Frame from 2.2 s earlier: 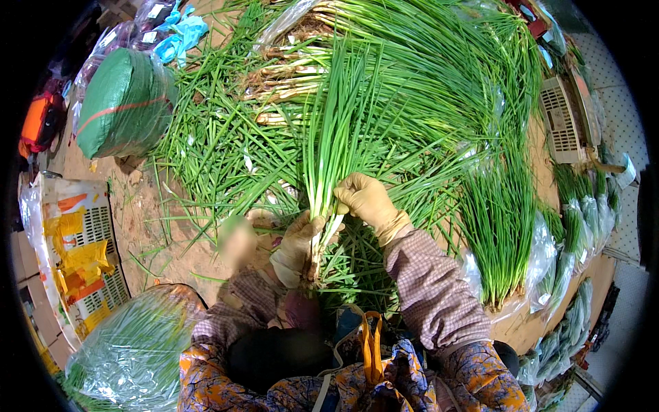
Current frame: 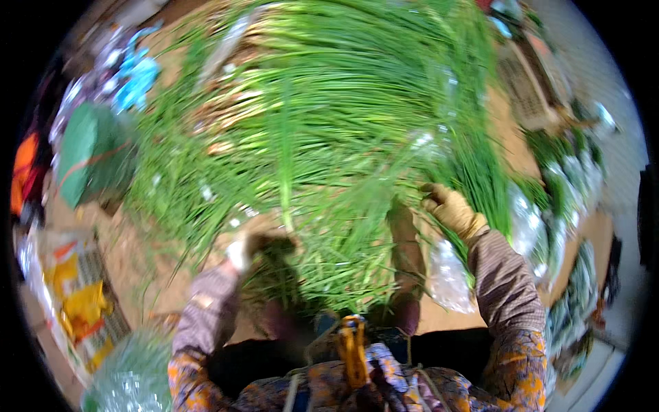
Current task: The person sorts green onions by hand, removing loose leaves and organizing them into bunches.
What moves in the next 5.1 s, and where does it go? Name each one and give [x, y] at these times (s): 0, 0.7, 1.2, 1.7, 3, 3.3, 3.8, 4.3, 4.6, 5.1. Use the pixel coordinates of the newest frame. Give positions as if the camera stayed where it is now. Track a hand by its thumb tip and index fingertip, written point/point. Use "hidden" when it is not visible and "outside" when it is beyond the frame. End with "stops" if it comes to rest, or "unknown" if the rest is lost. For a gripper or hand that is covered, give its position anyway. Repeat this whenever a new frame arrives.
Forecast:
bunch of green onions: [285, 175] [293, 167] [292, 170] [296, 164] [465, 214] hidden hidden hidden hidden hidden
large bunch of green onions: hidden hidden hidden hidden [291, 142] [297, 158] [298, 171] [299, 184] [300, 191] [276, 129]
left hand: [265, 231]/[277, 219] [296, 231]/[304, 226] [285, 221]/[300, 227] [294, 226]/[302, 228] [242, 156]/[231, 136] [256, 185]/[249, 175] [259, 168]/[255, 150] [261, 231]/[251, 202] [259, 225]/[251, 201] [289, 228]/[292, 221]
right hand: [425, 203]/[424, 190] [300, 217]/[299, 222] [292, 211]/[298, 215] [291, 211]/[294, 212] [468, 215]/[470, 194] [335, 207]/[328, 192] [310, 173]/[293, 144] [315, 192]/[298, 159] [327, 200]/[320, 178] [270, 89]/[208, 72]

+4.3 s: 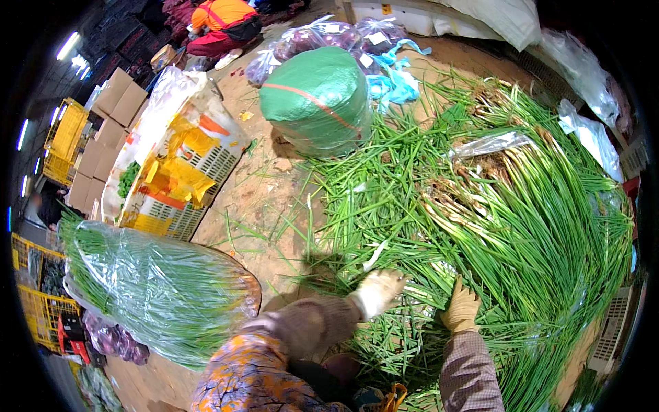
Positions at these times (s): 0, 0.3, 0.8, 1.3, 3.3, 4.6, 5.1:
large bunch of green onions: [450, 295] [446, 301] [484, 252] [476, 245] [460, 261] [469, 278] [463, 273]
left hand: [394, 300]/[408, 274] [393, 292]/[407, 272] [429, 327]/[428, 320] [406, 302]/[416, 289] [416, 308]/[428, 302] [429, 298]/[440, 313] [426, 302]/[433, 309]
right hand: [449, 306]/[464, 275] [454, 322]/[465, 304] [533, 249]/[526, 201] [432, 296]/[446, 295] [435, 338]/[435, 340] [456, 309]/[453, 316] [446, 310]/[454, 310]

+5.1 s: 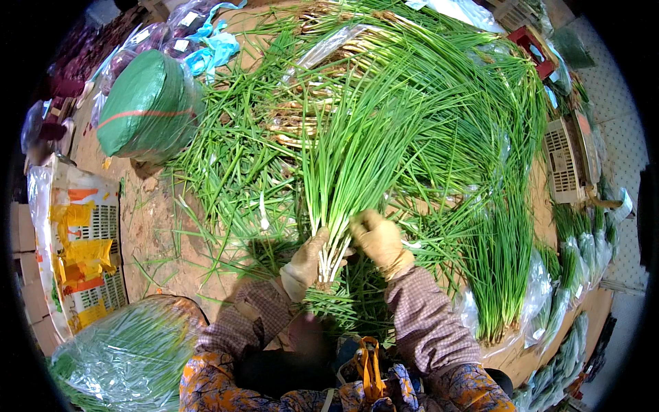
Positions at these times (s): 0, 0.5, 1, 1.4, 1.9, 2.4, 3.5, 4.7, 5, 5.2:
large bunch of green onions: [348, 180] [356, 178] [351, 175] [354, 180] [363, 177] [359, 184] [369, 176] [426, 174] [406, 155] [399, 159]
left hand: [326, 227]/[343, 229] [327, 232]/[333, 219] [331, 242]/[337, 233] [344, 248]/[345, 231] [347, 251]/[337, 218] [345, 254]/[326, 218] [342, 255]/[341, 245] [391, 255]/[386, 235] [399, 255]/[395, 231] [391, 246]/[385, 226]
right hand: [352, 224]/[362, 219] [336, 215]/[349, 211] [332, 212]/[341, 214] [348, 227]/[354, 235] [348, 226]/[357, 230] [371, 225]/[374, 234] [356, 226]/[364, 235] [399, 225]/[397, 234] [401, 219]/[399, 230] [401, 218]/[399, 223]

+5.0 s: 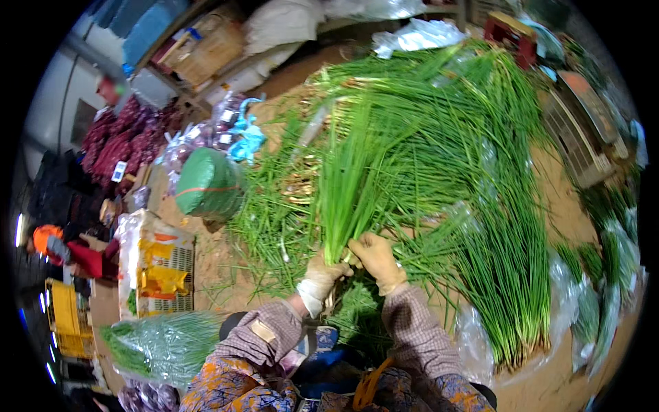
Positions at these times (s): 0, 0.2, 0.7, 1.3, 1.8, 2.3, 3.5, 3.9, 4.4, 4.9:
large bunch of green onions: [343, 196] [342, 200] [323, 199] [353, 203] [364, 211] [370, 216] [351, 210] [358, 249] [369, 274] [368, 270]
left hand: [348, 267]/[345, 250] [345, 261]/[342, 248] [328, 254]/[332, 245] [343, 269]/[346, 256] [342, 278]/[348, 267] [338, 270]/[348, 271] [318, 265]/[329, 269] [319, 288]/[329, 283] [320, 304]/[325, 309] [319, 297]/[326, 293]
right hand: [350, 241]/[354, 250] [352, 241]/[357, 246] [368, 235]/[367, 236] [392, 210]/[390, 207] [445, 211]/[446, 214] [446, 201]/[459, 188] [434, 223]/[443, 210] [421, 198]/[412, 193] [394, 215]/[389, 220] [438, 207]/[449, 201]

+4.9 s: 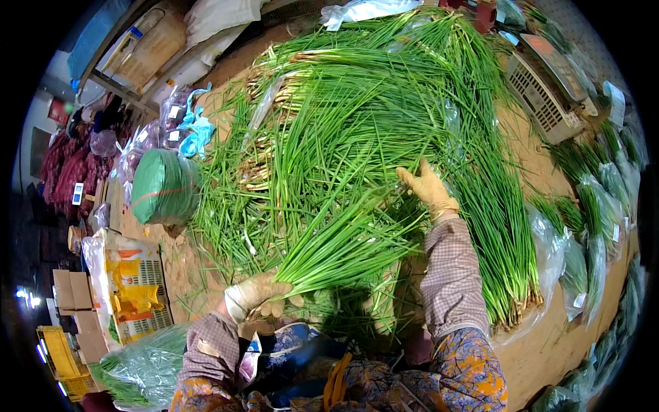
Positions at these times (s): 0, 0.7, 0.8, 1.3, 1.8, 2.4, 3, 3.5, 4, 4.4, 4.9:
large bunch of green onions: [335, 249] [301, 214] [273, 200] [297, 216] [231, 194] [505, 227] hidden hidden hidden hidden hidden
left hand: [287, 289]/[295, 283] [273, 266]/[286, 274] [259, 255]/[273, 257] [266, 273]/[276, 271] [255, 252]/[267, 235] [341, 281]/[346, 257] [289, 264]/[289, 244] [284, 259]/[286, 245] [397, 245]/[404, 229] [510, 265]/[521, 245] [529, 260]/[542, 226]
right hand: [399, 170]/[410, 163] [407, 172]/[414, 161] [392, 174]/[403, 161] [373, 164]/[347, 161] [331, 205]/[358, 159] [509, 255]/[522, 229] [525, 237]/[531, 225] [529, 229]/[530, 228] [518, 227]/[519, 222] [563, 255]/[563, 250] [544, 271]/[548, 263]

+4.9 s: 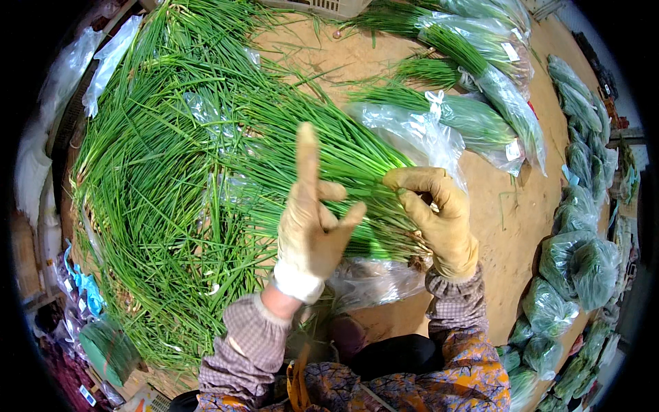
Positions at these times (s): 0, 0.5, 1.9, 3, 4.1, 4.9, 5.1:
small bunch of green onions: [355, 180] [363, 203] [390, 170] [379, 177] [376, 172] [378, 164] [378, 164]
left hand: [361, 209]/[342, 153] [304, 194]/[328, 199] [394, 207]/[392, 205] [379, 221]/[374, 214] [381, 198]/[379, 202] [100, 260]/[107, 261] [113, 325]/[108, 327]
right hand: [398, 208]/[395, 193] [400, 210]/[400, 193] [404, 205]/[399, 200] [389, 223]/[394, 219] [395, 219]/[396, 209] [413, 200]/[423, 162] [408, 194]/[415, 159]

